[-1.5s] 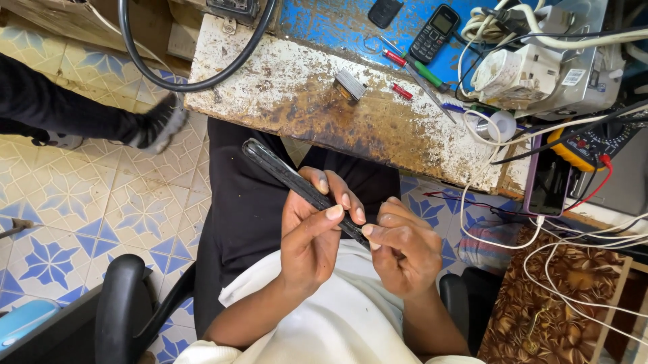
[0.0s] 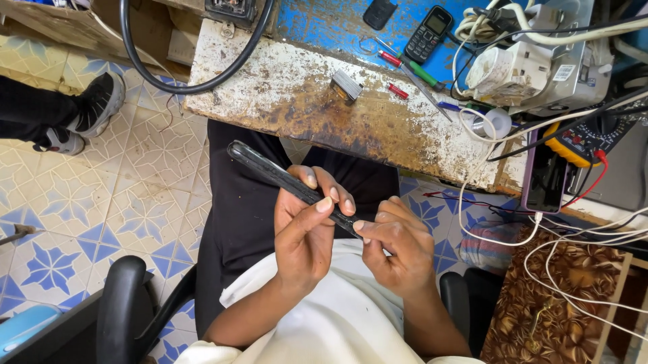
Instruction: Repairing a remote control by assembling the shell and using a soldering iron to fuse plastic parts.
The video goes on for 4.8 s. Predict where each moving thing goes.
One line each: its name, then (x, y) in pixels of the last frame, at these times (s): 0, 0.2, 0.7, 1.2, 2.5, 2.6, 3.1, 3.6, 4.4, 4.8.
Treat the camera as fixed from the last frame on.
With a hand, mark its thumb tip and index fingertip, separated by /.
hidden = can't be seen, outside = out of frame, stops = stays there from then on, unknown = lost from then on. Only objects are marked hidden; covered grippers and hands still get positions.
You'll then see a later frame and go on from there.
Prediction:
black remote control: (298, 189) (297, 189) (289, 198) (290, 198) (308, 198) (310, 200) (318, 201) (311, 199) (306, 203) (303, 202)
left hand: (328, 202)/(308, 184) (328, 203)/(308, 183) (329, 209)/(307, 196) (328, 212)/(305, 192) (342, 214)/(322, 194) (344, 215)/(324, 195) (349, 219)/(332, 198) (343, 217)/(324, 195) (338, 219)/(318, 200) (335, 217)/(316, 197)
right hand: (371, 228)/(356, 232) (376, 230)/(360, 229) (369, 233)/(362, 224) (373, 234)/(354, 227) (374, 228)/(356, 237) (375, 231)/(357, 240) (379, 233)/(363, 249) (377, 228)/(359, 243) (375, 233)/(357, 244) (372, 233)/(350, 239)

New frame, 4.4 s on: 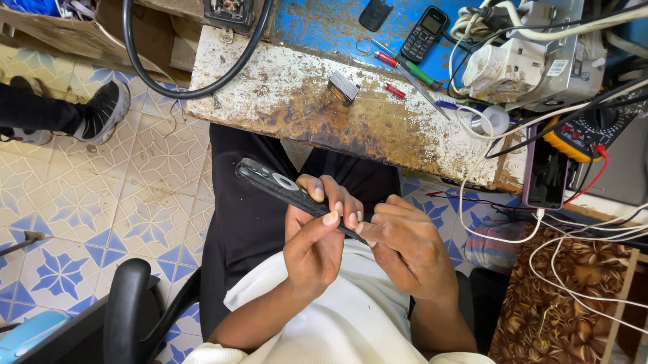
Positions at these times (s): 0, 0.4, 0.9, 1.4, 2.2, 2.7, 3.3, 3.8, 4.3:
black remote control: (305, 201) (302, 200) (298, 198) (296, 198) (293, 202) (283, 215) (283, 215) (287, 210) (282, 216)
small thin metal blade: hidden hidden hidden hidden hidden (346, 239) (348, 240) (357, 249) (356, 248)
left hand: (337, 217)/(317, 198) (335, 214)/(315, 195) (333, 217)/(314, 202) (333, 216)/(312, 200) (328, 223)/(310, 206) (322, 235)/(296, 215) (313, 238)/(294, 214) (312, 234)/(298, 211) (307, 241)/(292, 216)
right hand: (374, 228)/(356, 240) (370, 229)/(350, 236) (379, 252)/(367, 249) (372, 244)/(357, 233) (373, 249)/(362, 238) (352, 243)/(367, 241) (349, 242)/(364, 243) (359, 257)/(374, 253) (351, 253)/(366, 248)

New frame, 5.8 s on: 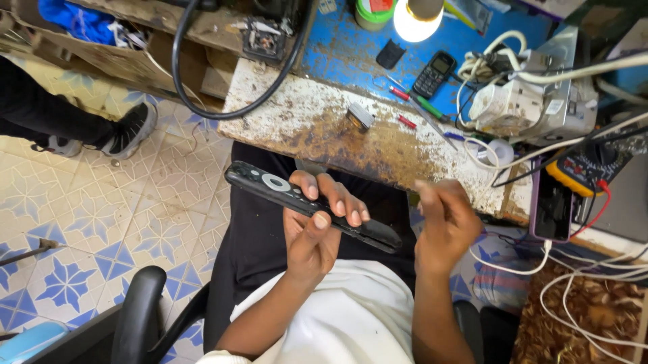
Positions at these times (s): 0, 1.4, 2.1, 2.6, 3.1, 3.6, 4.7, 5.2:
black remote control: (313, 206) (294, 212) (290, 203) (287, 202) (277, 195) (283, 195) (301, 168) (302, 176)
left hand: (324, 214)/(310, 197) (318, 224)/(299, 215) (331, 231)/(330, 193) (332, 230)/(334, 213) (325, 226)/(330, 202) (270, 199)/(276, 180) (285, 166)/(295, 115) (299, 179)/(296, 156)
right hand: (423, 187)/(416, 195) (335, 226)/(337, 208) (342, 222)/(334, 194) (345, 219)/(340, 190) (339, 219)/(331, 191) (324, 232)/(328, 200) (357, 191)/(329, 207) (341, 212)/(331, 187)

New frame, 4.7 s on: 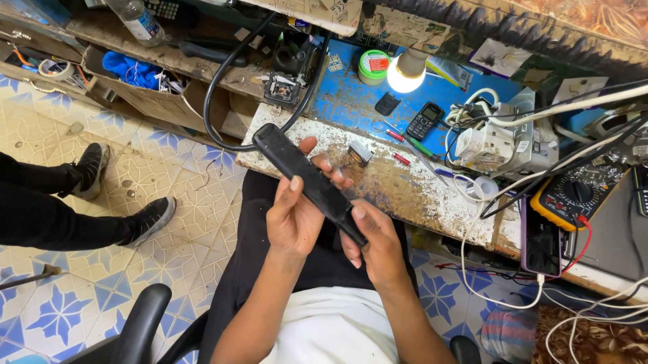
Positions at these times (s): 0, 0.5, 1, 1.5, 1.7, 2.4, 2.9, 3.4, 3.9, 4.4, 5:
black remote control: (312, 184) (313, 188) (310, 187) (312, 193) (304, 201) (291, 193) (301, 198) (303, 209) (300, 222) (313, 260) (290, 232)
left hand: (299, 179)/(309, 140) (310, 190)/(308, 173) (311, 189)/(308, 170) (342, 216)/(332, 199) (337, 222)/(330, 208) (310, 208)/(321, 203) (289, 178)/(292, 170) (281, 202)/(296, 177) (279, 207)/(286, 202) (293, 219)/(297, 230) (242, 178)/(254, 207)
right hand: (359, 207)/(334, 221) (344, 218)/(336, 199) (342, 214)/(336, 197) (346, 221)/(339, 196) (346, 227)/(339, 210) (326, 222)/(320, 203) (326, 220)/(324, 208) (321, 223)/(322, 203) (314, 217)/(322, 221) (318, 218)/(314, 244) (300, 243)/(301, 228)

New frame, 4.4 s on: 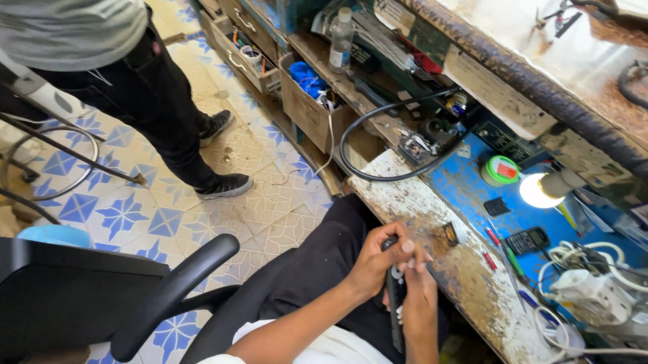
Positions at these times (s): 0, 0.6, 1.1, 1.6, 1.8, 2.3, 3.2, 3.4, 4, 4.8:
black remote control: (395, 291) (380, 257) (405, 243) (404, 238) (399, 238) (398, 234) (397, 232) (406, 234) (410, 236) (416, 240)
left hand: (414, 245)/(404, 257) (384, 192)/(375, 219) (428, 241)/(426, 214) (422, 264)/(424, 252) (420, 272)/(417, 262) (403, 251)/(403, 245) (418, 243)/(421, 238) (418, 246)/(426, 242) (428, 266)/(430, 248) (432, 268)/(429, 258)
right hand: (410, 260)/(391, 280) (372, 273)/(379, 261) (400, 273)/(408, 254) (421, 275)/(429, 254) (421, 283)/(428, 261) (427, 286)/(431, 269) (437, 280)/(432, 272) (439, 281)/(431, 275) (444, 289)/(434, 283) (439, 276)/(438, 257)

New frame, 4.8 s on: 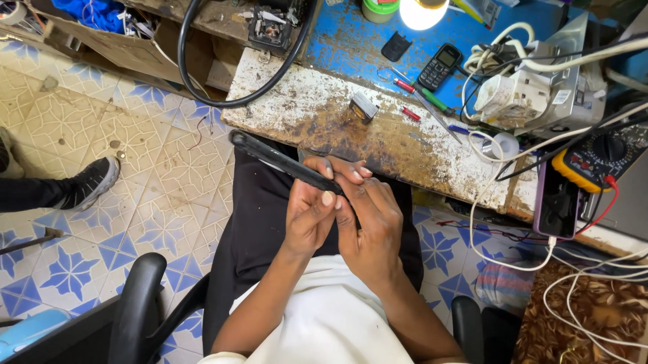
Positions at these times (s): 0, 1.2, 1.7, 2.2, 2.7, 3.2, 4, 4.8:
black remote control: (299, 171) (293, 170) (286, 167) (274, 168) (275, 158) (282, 156) (300, 160) (297, 163)
left hand: (332, 191)/(326, 179) (316, 191)/(313, 174) (316, 182)/(311, 174) (298, 189)/(299, 179) (303, 179)/(303, 171) (312, 169)/(305, 158) (335, 179)/(329, 170) (307, 176)/(328, 178)
right hand: (340, 199)/(332, 175) (330, 199)/(332, 186) (330, 197)/(331, 180) (324, 213)/(323, 196) (328, 205)/(326, 192) (330, 198)/(324, 179) (322, 198)/(319, 191) (323, 206)/(340, 237)

